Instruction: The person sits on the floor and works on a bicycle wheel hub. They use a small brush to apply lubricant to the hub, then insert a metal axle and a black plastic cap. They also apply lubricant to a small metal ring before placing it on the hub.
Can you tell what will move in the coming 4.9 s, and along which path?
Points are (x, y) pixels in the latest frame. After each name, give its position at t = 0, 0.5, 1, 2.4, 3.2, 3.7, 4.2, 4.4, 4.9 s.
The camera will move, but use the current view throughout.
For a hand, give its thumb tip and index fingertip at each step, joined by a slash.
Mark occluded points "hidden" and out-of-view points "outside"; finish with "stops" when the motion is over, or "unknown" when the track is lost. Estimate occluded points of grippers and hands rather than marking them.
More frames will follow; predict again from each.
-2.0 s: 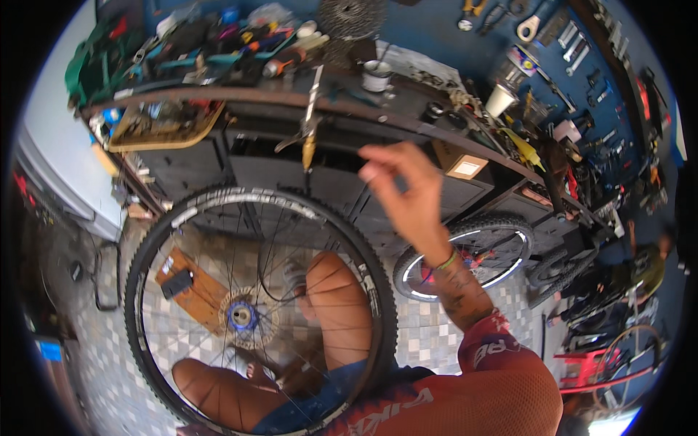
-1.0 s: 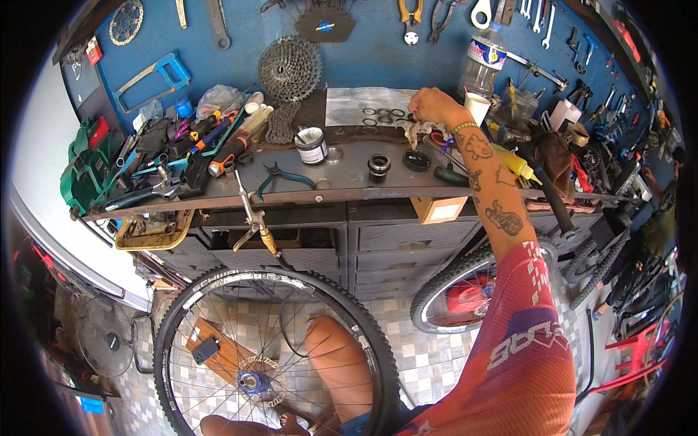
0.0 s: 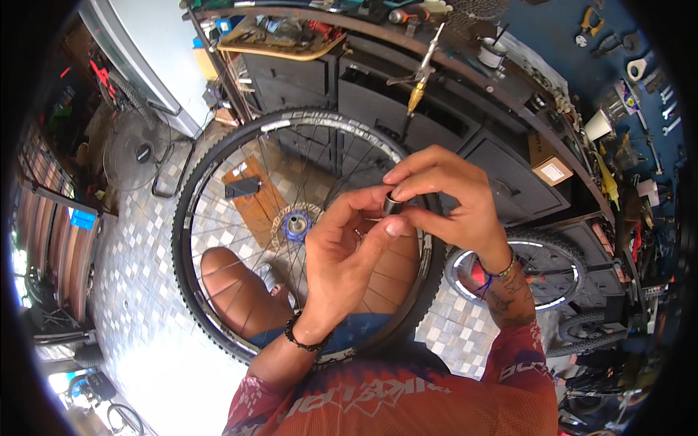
bicycle wheel with blue hub: (296, 226) (296, 226) (296, 226) (296, 226) (290, 229) (281, 231) (301, 229) stops
small black cylindrical sleeve: (392, 204) (275, 224) (295, 221) hidden hidden hidden (298, 226) stops
green and black screwdriver: (572, 152) (572, 152) (572, 152) (572, 152) (572, 152) (554, 167) (523, 189) (505, 202) (343, 214)
left hand: (391, 222)/(389, 194) (273, 233)/(274, 216) (290, 226)/(298, 213) (259, 220)/(251, 221) (198, 249)/(196, 245) (178, 272)/(179, 268) (283, 231)/(286, 215) (285, 230)/(289, 218) (288, 223)/(290, 211)
right hand: (401, 215)/(399, 195) (345, 216)/(346, 196) (343, 219)/(346, 203) (423, 186)/(425, 182) (597, 148)/(597, 147) (561, 143)/(563, 134) (620, 157)/(617, 146) (495, 203)/(497, 188) (341, 213)/(338, 196)

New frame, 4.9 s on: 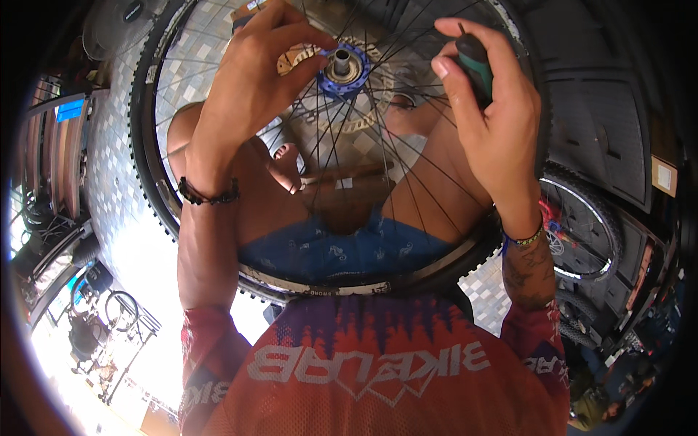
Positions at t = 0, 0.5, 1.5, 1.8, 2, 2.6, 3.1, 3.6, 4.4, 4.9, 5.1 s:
bicycle wheel with blue hub: (342, 71) (342, 71) (342, 71) (342, 71) (342, 71) (333, 79) (331, 79) (328, 80) (342, 74) stops
green and black screwdriver: (473, 63) (456, 60) (464, 77) (514, 72) (538, 63) (452, 49) outside outside (567, 154) (676, 227) hidden
left hand: (319, 61)/(328, 40) (324, 64)/(329, 43) (327, 66)/(327, 44) (314, 51)/(315, 30) outside/(245, 14) (172, 15)/(188, 21) (178, 20)/(185, 35) (181, 26)/(190, 33) (261, 40)/(250, 46) (273, 51)/(275, 50) (250, 45)/(252, 41)
right hand: (442, 61)/(446, 29) (418, 46)/(422, 7) (423, 44)/(427, 6) (466, 39)/(473, 3) (481, 39)/outside (400, 53)/(387, 20) outside (313, 9)/outside (563, 125)/(565, 122) unknown

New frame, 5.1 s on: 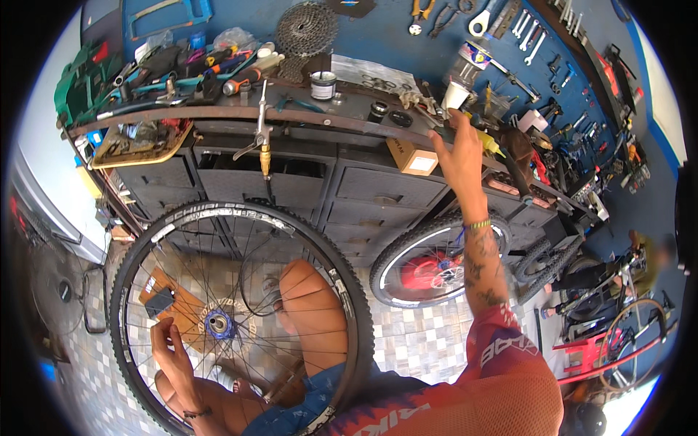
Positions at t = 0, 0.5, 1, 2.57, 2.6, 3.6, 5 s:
yellow lubricant squeeze bottle: (487, 142) (476, 131) (484, 99) (161, 313) (157, 316) (152, 325) hidden
left hand: (173, 327)/(172, 324) (166, 326)/(166, 321) (158, 330)/(153, 318) (141, 292)/(158, 294) (137, 297)/(154, 297) (124, 309)/(144, 303) outside/(130, 435)
right hand: (434, 133)/(446, 119) (470, 125)/(471, 117) (481, 108)/(483, 108) (492, 145)/(487, 134) (491, 143)/(485, 132) (439, 130)/(424, 116) (395, 75)/(399, 75)

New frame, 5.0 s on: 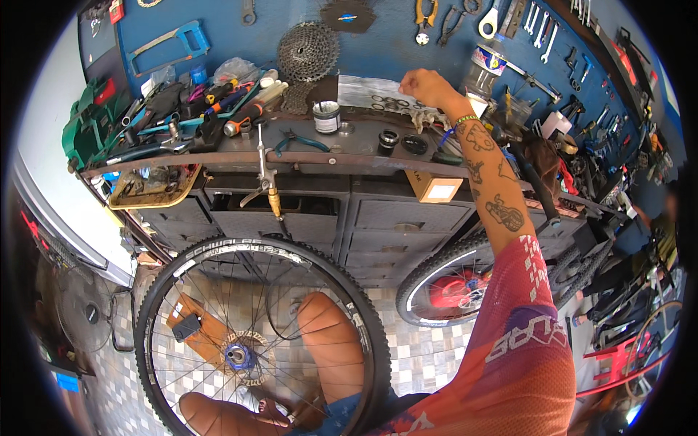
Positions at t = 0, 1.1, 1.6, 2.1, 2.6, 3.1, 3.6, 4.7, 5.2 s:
yellow lubricant squeeze bottle: hidden hidden hidden outside outside (178, 433) (171, 431) stops
small metal coil spring ring: hidden hidden (372, 101) (343, 124) (289, 308) (256, 409) (248, 410) stops
small dirty rag: (423, 118) (418, 96) hidden hidden hidden hidden hidden hidden hidden
left hand: outside outside/(168, 431) outside/(173, 432) outside outside (142, 434)/(161, 417) (133, 431)/(156, 417) (132, 427)/(164, 417) (133, 424)/(168, 422)
right hand: (398, 91)/(403, 90) (427, 94)/(417, 81) (373, 104)/(367, 100) (344, 131)/(340, 128) (292, 309)/(288, 305) (256, 420)/(247, 406) (255, 417)/(247, 401) (256, 420)/(248, 407) (255, 421)/(248, 407)

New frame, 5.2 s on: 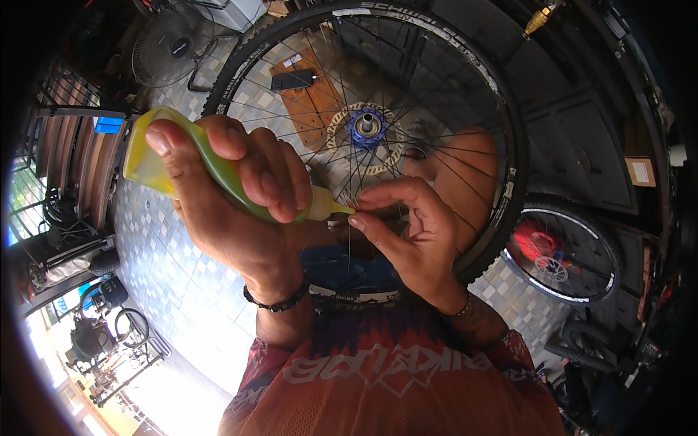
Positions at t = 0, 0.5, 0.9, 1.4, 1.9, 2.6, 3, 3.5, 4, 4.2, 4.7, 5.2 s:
yellow lubricant squeeze bottle: (221, 171) (223, 170) (223, 170) (226, 169) (224, 168) (236, 166) outside (667, 171) hidden hidden hidden hidden
small metal coil spring ring: (354, 204) (356, 205) (356, 205) (357, 205) (359, 204) (363, 203) (431, 191) (483, 212) (457, 186) (391, 222) (299, 247) (325, 290)
left hand: (144, 139)/(229, 150) (138, 147)/(223, 142) (132, 149)/(224, 151) (136, 145)/(226, 151) (138, 146)/(228, 152) (143, 138)/(237, 143) outside unknown

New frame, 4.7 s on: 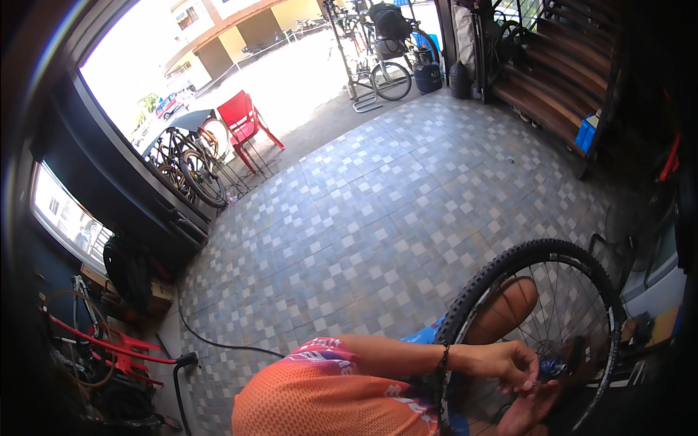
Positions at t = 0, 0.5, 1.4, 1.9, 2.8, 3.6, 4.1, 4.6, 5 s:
small metal coil spring ring: (539, 385) (510, 396) (531, 395) (537, 393) (542, 395) (545, 391) (538, 392) stops
left hand: (528, 386)/(525, 386) (507, 395)/(510, 395) (535, 389)/(531, 388) (541, 389)/(535, 387) (546, 387)/(538, 390) (549, 385)/(543, 388) (551, 381)/(536, 387) (550, 386)/(538, 392) (545, 391)/(532, 393)
right hand: (534, 394)/(544, 383) (509, 403)/(527, 387) (524, 401)/(541, 394) (535, 401)/(545, 396) (536, 403)/(547, 403) (538, 396)/(548, 392) (540, 400)/(550, 393) (541, 404)/(549, 399) (535, 404)/(545, 400)

